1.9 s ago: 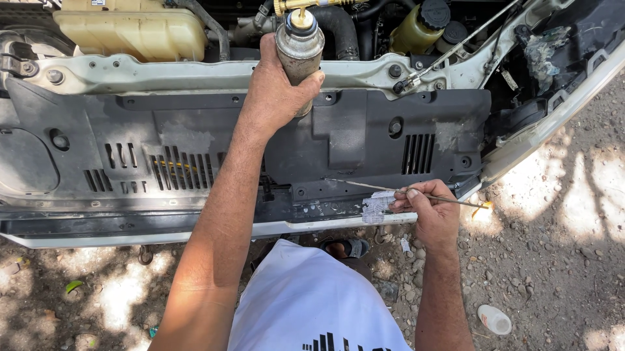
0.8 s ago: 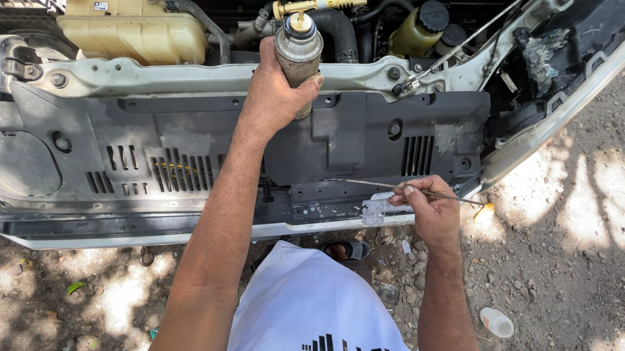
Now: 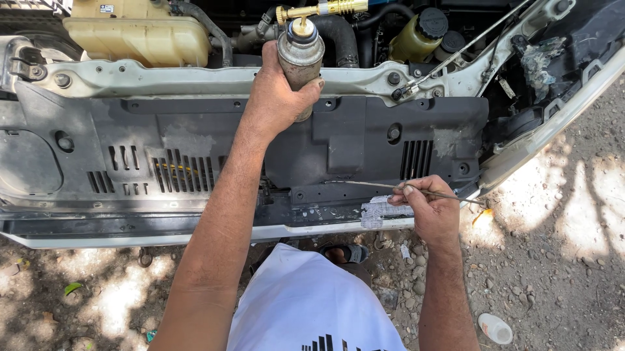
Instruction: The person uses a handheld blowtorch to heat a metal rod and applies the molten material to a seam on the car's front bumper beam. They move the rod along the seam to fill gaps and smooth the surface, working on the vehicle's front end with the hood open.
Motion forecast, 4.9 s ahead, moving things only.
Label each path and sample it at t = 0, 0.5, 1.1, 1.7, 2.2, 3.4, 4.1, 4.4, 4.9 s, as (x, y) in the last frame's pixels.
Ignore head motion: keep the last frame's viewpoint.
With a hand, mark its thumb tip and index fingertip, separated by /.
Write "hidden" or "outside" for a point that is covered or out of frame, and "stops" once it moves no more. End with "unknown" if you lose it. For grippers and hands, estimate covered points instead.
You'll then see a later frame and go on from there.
right hand: (410, 188)/(408, 187) (410, 186)/(408, 186) (412, 186)/(410, 185) (412, 186)/(410, 185) (414, 186)/(412, 184) (414, 181)/(412, 181) (412, 176)/(411, 176) stops

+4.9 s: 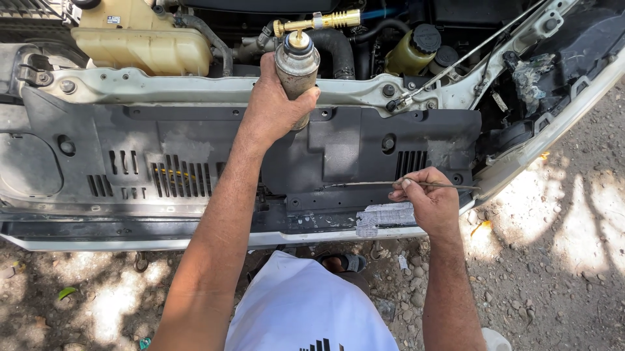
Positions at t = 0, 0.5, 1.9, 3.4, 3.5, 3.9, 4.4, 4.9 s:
thin metal rod: (401, 183) (401, 185) (481, 173) (495, 119) (495, 118) stops
right hand: (408, 181)/(407, 182) (407, 182)/(407, 183) (496, 181)/(492, 180) (514, 134)/(515, 128) (514, 135)/(515, 130) (514, 135)/(514, 130) stops

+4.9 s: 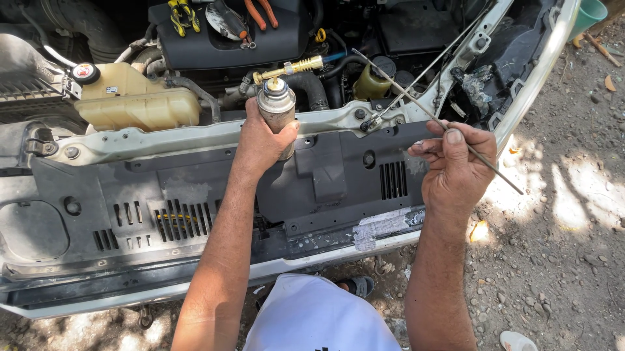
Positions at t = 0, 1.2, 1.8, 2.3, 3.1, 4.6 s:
thin metal rod: (437, 121) (437, 120) (436, 121) (436, 122) (442, 119) (426, 191)
right hand: (457, 131)/(454, 128) (455, 130)/(454, 126) (456, 131)/(454, 128) (456, 132)/(454, 127) (461, 130)/(459, 126) (428, 189)/(426, 190)

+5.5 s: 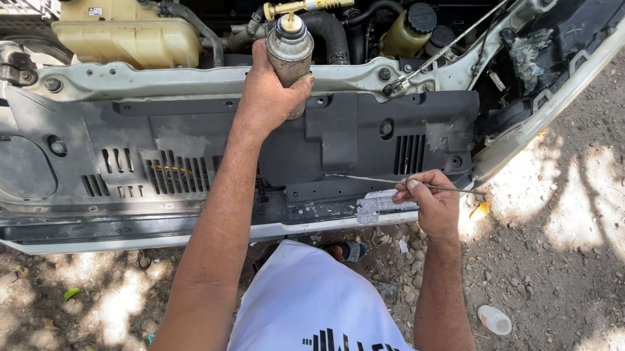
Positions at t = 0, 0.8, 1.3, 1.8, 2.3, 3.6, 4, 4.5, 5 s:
thin metal rod: (406, 183) (407, 183) (407, 184) (406, 185) (408, 187) (409, 192) (409, 192) stops
right hand: (415, 181)/(412, 181) (416, 182)/(412, 181) (416, 183)/(411, 183) (415, 184)/(412, 183) (416, 186)/(413, 184) (416, 193)/(411, 192) (416, 194)/(413, 192) (417, 196)/(414, 194) (411, 197)/(410, 196)

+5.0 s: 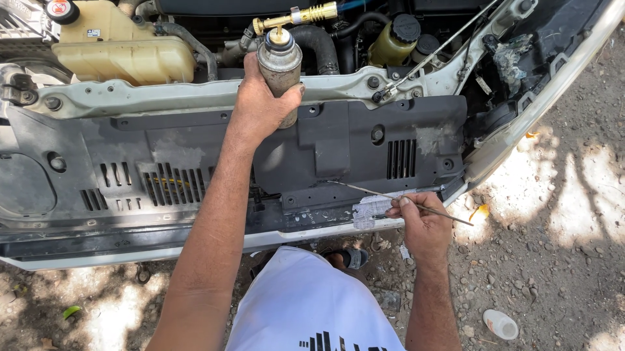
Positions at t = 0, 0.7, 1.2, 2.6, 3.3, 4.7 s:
thin metal rod: (400, 201) (402, 204) (404, 204) (479, 112) (472, 104) (474, 102)
right hand: (405, 201)/(404, 200) (406, 205)/(403, 204) (408, 206)/(405, 204) (494, 133)/(495, 108) (487, 124)/(489, 101) (491, 127)/(493, 105)

